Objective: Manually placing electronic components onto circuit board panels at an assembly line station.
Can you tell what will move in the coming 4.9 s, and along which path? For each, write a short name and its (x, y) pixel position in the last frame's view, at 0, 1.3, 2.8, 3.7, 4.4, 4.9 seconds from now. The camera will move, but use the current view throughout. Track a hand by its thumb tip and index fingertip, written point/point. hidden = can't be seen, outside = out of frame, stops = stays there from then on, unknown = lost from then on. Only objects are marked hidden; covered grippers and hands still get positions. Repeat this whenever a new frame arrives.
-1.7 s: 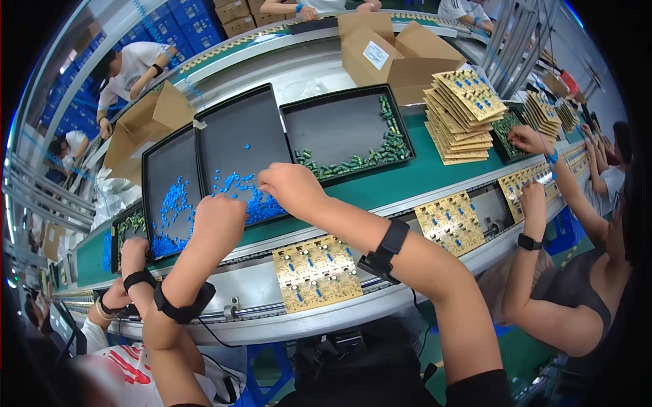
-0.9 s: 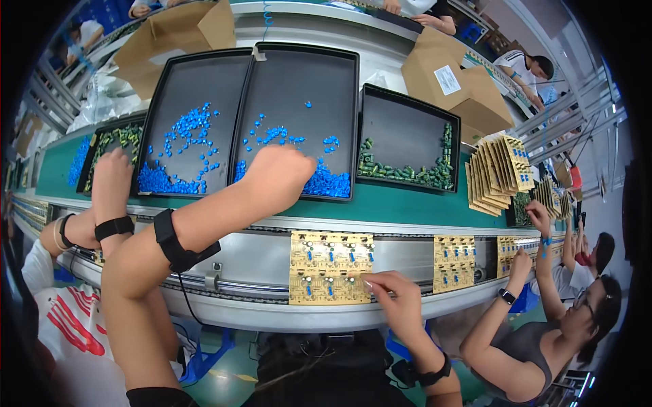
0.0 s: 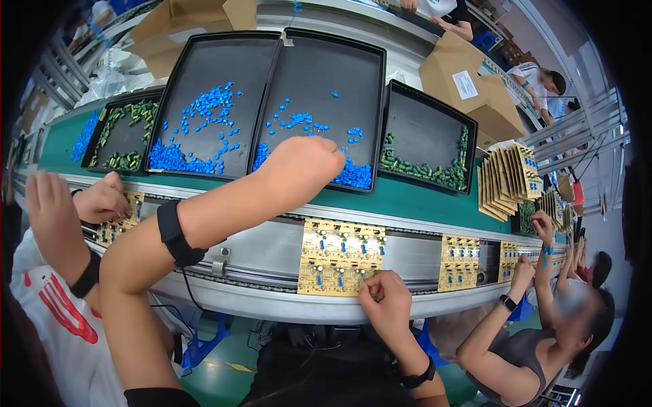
yellow circuit board panel: (458, 263) (458, 263) (458, 263) (442, 264) (401, 262) (391, 259)
green capacitor: hidden hidden (459, 247) (454, 242) (417, 239) hidden
green capacitor: hidden hidden hidden hidden (426, 202) (405, 227)
left hand: (319, 171)/(327, 165) (329, 288)/(341, 288) (384, 161)/(394, 156) (400, 164)/(403, 160) (424, 196)/(427, 201) (403, 234)/(409, 233)
right hand: (364, 285)/(372, 289) (401, 156)/(403, 154) (461, 253)/(461, 246) (456, 248)/(462, 240) (423, 243)/(425, 239) (432, 171)/(440, 168)

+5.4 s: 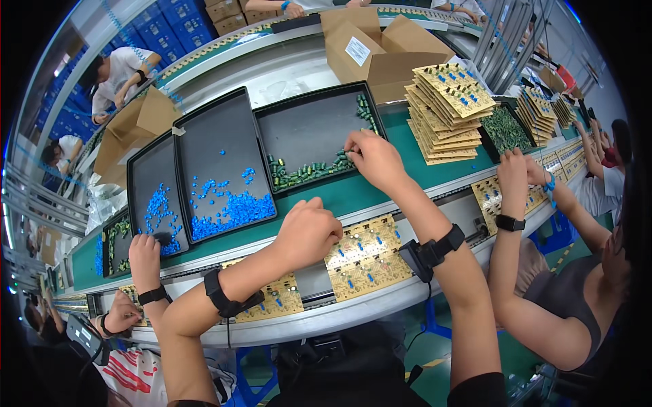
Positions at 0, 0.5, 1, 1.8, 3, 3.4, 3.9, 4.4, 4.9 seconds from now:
green capacitor: (348, 153) (353, 137) (367, 205) (372, 249) (356, 266) (344, 268) hidden hidden hidden
green capacitor: hidden hidden hidden hidden hidden hidden (303, 247) (310, 266) hidden
left hand: (332, 240)/(336, 237) (330, 245)/(330, 245) (321, 246)/(326, 245) (281, 180)/(283, 178) (305, 169)/(307, 162) (300, 184)/(302, 171) (300, 251)/(308, 243) (310, 272)/(314, 269) (314, 280)/(314, 277)
right hand: (352, 154)/(351, 150) (357, 141)/(353, 136) (368, 207)/(374, 200) (376, 252)/(372, 243) (362, 269)/(359, 262) (353, 274)/(349, 267) (334, 178)/(340, 164) (305, 174)/(308, 161) (313, 165)/(310, 158)

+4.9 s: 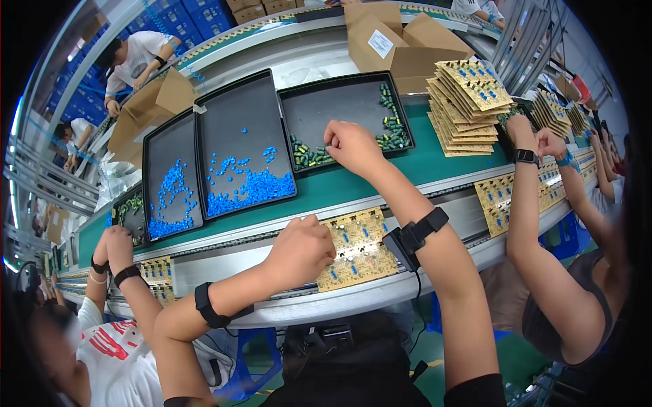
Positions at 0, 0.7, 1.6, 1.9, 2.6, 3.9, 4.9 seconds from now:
green capacitor: hidden (300, 153) (389, 216) (385, 219) (368, 221) hidden hidden
left hand: (329, 263)/(329, 260) (321, 265)/(324, 259) (310, 160)/(316, 157) (317, 158)/(324, 157) (331, 173)/(328, 166) (337, 226)/(342, 225) (321, 214)/(330, 201)
right hand: (333, 149)/(331, 142) (304, 156)/(308, 148) (392, 216)/(388, 210) (387, 221)/(385, 216) (374, 225)/(374, 218) (343, 137)/(341, 132) (373, 206)/(369, 199)

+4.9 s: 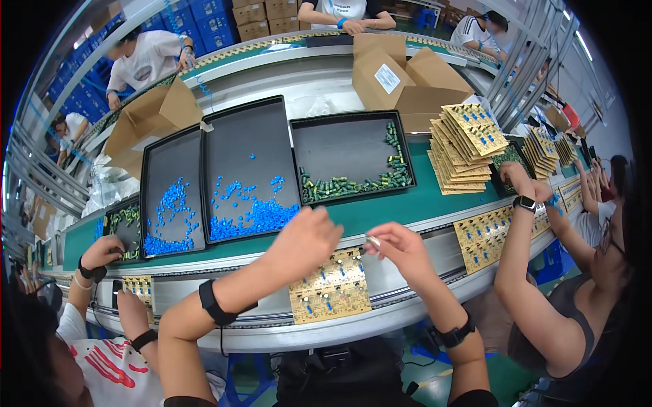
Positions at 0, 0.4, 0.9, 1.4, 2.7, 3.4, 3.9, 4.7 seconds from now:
green capacitor: (371, 241) (379, 277) (370, 285) (365, 286) hidden hidden hidden hidden
green capacitor: hidden hidden hidden (336, 198) (327, 284) hidden hidden hidden
left hand: (325, 246)/(334, 233) (317, 191)/(320, 190) (321, 187)/(326, 186) (330, 202)/(335, 196) (326, 290)/(329, 286) (324, 297)/(324, 291) (323, 298)/(323, 292) (298, 269)/(298, 255)
right hand: (376, 241)/(371, 234) (383, 279)/(380, 274) (374, 289)/(375, 283) (371, 288)/(372, 284) (280, 216)/(282, 208) (275, 208)/(276, 203) (273, 203)/(273, 199) (303, 214)/(301, 210)

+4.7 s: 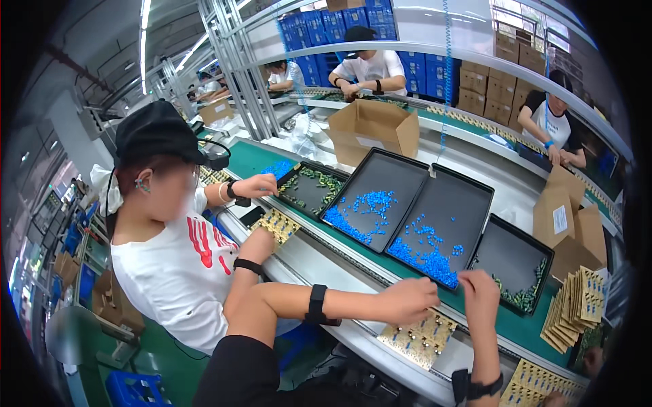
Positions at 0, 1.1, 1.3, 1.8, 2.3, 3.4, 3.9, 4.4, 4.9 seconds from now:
left hand: (428, 315)/(436, 307) (421, 270)/(423, 266) (421, 266)/(423, 265) (433, 268)/(434, 268) (436, 291)/(444, 292) (412, 304)/(423, 305) (392, 293)/(385, 293) (433, 368)/(469, 364) (345, 285)/(344, 289)
right hand: (463, 283)/(464, 279) (470, 337)/(473, 329) (465, 345)/(468, 337) (432, 365)/(434, 361) (415, 366)/(421, 366) (413, 352)/(418, 350) outside unknown

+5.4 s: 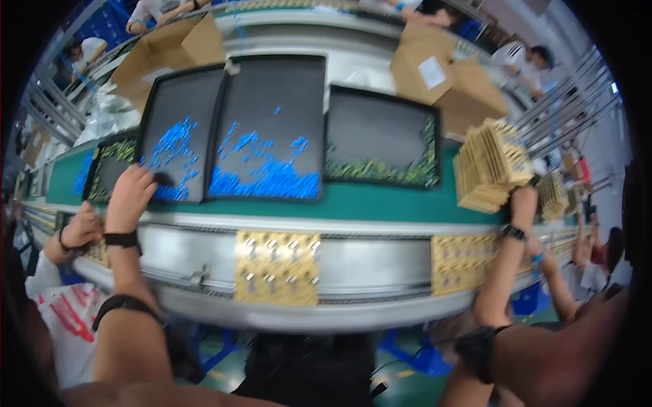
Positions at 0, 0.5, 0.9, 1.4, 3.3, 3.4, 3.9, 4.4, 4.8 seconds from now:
yellow circuit board panel: (277, 268) (277, 268) (277, 268) (277, 268) (277, 268) (277, 268) (277, 268) (267, 264) (210, 263)
green capacitor: hidden hidden hidden hidden (314, 226) (314, 229) (318, 232) (330, 252) (345, 258)
left hand: (151, 188)/(149, 187) (267, 295)/(285, 279) (273, 250)/(278, 240) (255, 303)/(271, 299) (245, 301)/(265, 292) (245, 301)/(262, 294) (245, 296)/(258, 289) (242, 299)/(253, 291) (207, 292)/(210, 289)
right hand: (589, 96)/(498, 33) (586, 259)/(576, 191) (351, 167)/(359, 156) (329, 162)/(337, 159) (313, 234)/(324, 229) (314, 237)/(324, 233) (318, 241)/(329, 233) (329, 262)/(337, 253) (346, 265)/(350, 256)

